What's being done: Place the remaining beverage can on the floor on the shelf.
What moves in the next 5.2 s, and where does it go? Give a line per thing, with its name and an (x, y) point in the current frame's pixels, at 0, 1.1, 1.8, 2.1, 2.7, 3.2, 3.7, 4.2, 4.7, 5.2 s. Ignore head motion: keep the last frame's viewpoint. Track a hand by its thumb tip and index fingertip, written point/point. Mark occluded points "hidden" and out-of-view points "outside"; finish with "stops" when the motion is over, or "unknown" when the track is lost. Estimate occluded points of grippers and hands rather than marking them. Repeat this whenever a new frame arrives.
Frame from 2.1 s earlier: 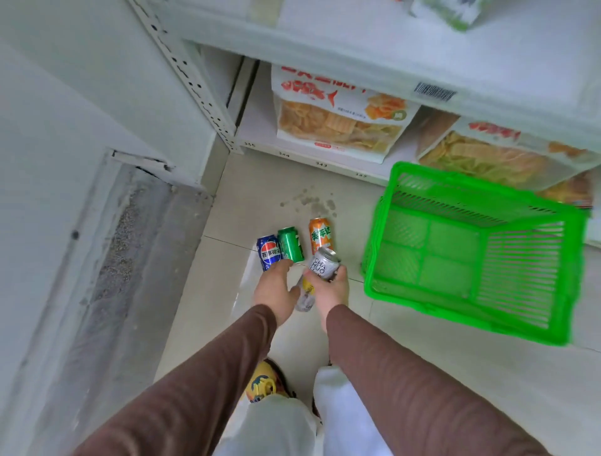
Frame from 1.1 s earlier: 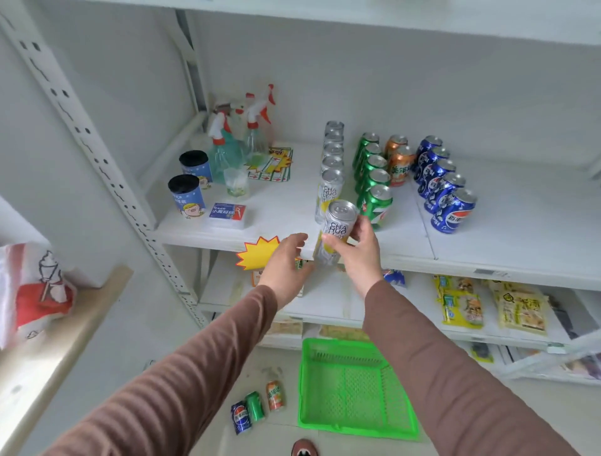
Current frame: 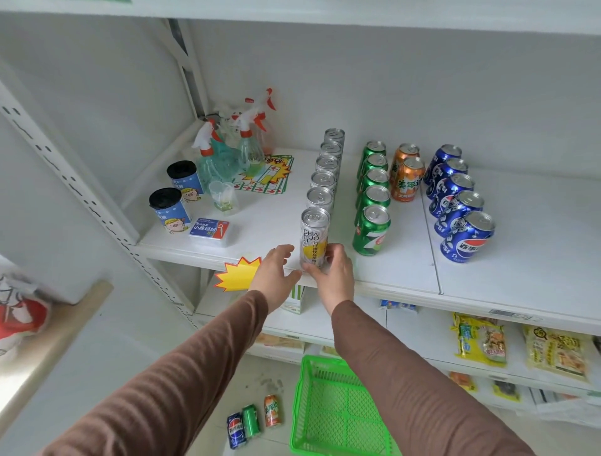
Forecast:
orange Mirinda can: (272, 411) (272, 411) (272, 411) (271, 408) (260, 404) (307, 358) (420, 291) (426, 236) (418, 202) (418, 191)
left hand: (297, 269)/(291, 247) (222, 397)/(223, 370) (247, 438)/(245, 424) (255, 428)/(254, 417) (244, 426)/(241, 410) (283, 379)/(280, 349) (405, 310)/(400, 282) (405, 267)/(407, 240) (406, 239)/(403, 216) (407, 231)/(396, 211)
right hand: (303, 264)/(323, 254) (265, 378)/(274, 368) (261, 418)/(270, 417) (265, 413)/(278, 412) (250, 413)/(263, 405) (291, 366)/(310, 350) (398, 302)/(421, 281) (405, 247)/(427, 228) (400, 215)/(423, 199) (400, 203)/(421, 192)

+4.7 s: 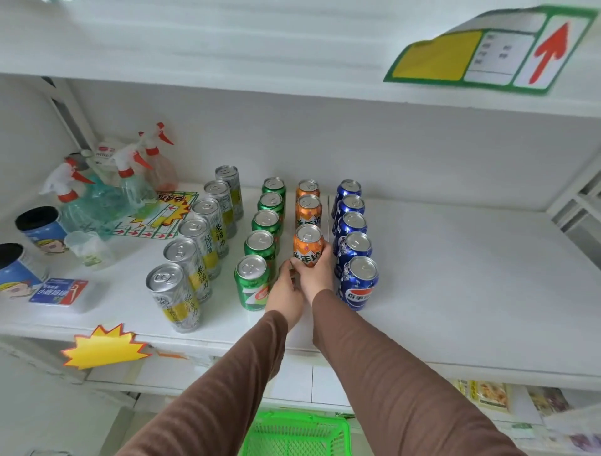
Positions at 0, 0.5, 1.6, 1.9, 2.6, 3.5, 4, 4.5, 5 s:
orange Mirinda can: (308, 245) (310, 232) (305, 240) stops
green 7Up can: outside outside outside outside outside outside outside (262, 338) (245, 312)
left hand: (296, 287)/(294, 261) (299, 277)/(290, 254) outside outside outside outside outside (225, 399)/(225, 359) (214, 372)/(212, 339)
right hand: (292, 259)/(318, 240) (295, 245)/(319, 232) outside outside outside outside outside/(200, 445) (237, 356)/(275, 326) (221, 335)/(266, 301)

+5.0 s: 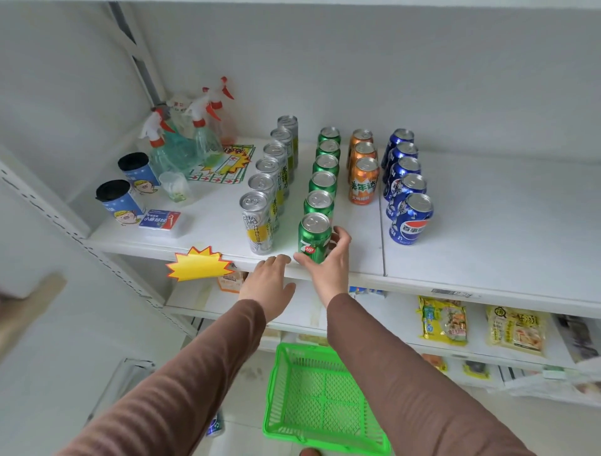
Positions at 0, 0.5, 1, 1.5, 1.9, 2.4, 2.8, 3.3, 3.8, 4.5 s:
blue Pepsi can: (215, 425) (215, 425) (215, 425) (215, 425) (215, 425) (215, 425) (215, 425) (211, 419) (208, 406) (236, 368)
left hand: (291, 281)/(287, 258) (292, 272)/(290, 251) (294, 277)/(289, 255) (275, 299)/(271, 274) (179, 364)/(183, 336) (134, 444)/(135, 421) (176, 439)/(174, 426) (192, 437)/(189, 427) (186, 430)/(185, 417) (187, 387)/(199, 351)
right hand: (295, 255)/(331, 230) (292, 253)/(328, 243) (303, 261)/(329, 246) (301, 263)/(336, 244) (225, 339)/(257, 319) (180, 427)/(193, 414) (203, 423)/(214, 419) (202, 428)/(219, 417) (196, 416)/(208, 408) (204, 390)/(235, 369)

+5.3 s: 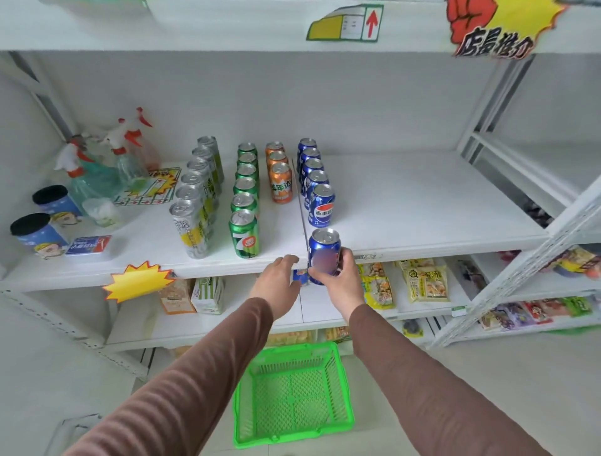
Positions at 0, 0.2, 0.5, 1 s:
blue Pepsi can: (324, 255) (330, 245) (328, 235) (321, 227)
left hand: (295, 279)/(295, 258) (301, 265)/(300, 245) (306, 253)/(305, 236) (312, 243)/(306, 228)
right hand: (308, 272)/(327, 258) (314, 257)/(333, 242) (316, 247)/(332, 230) (315, 236)/(332, 222)

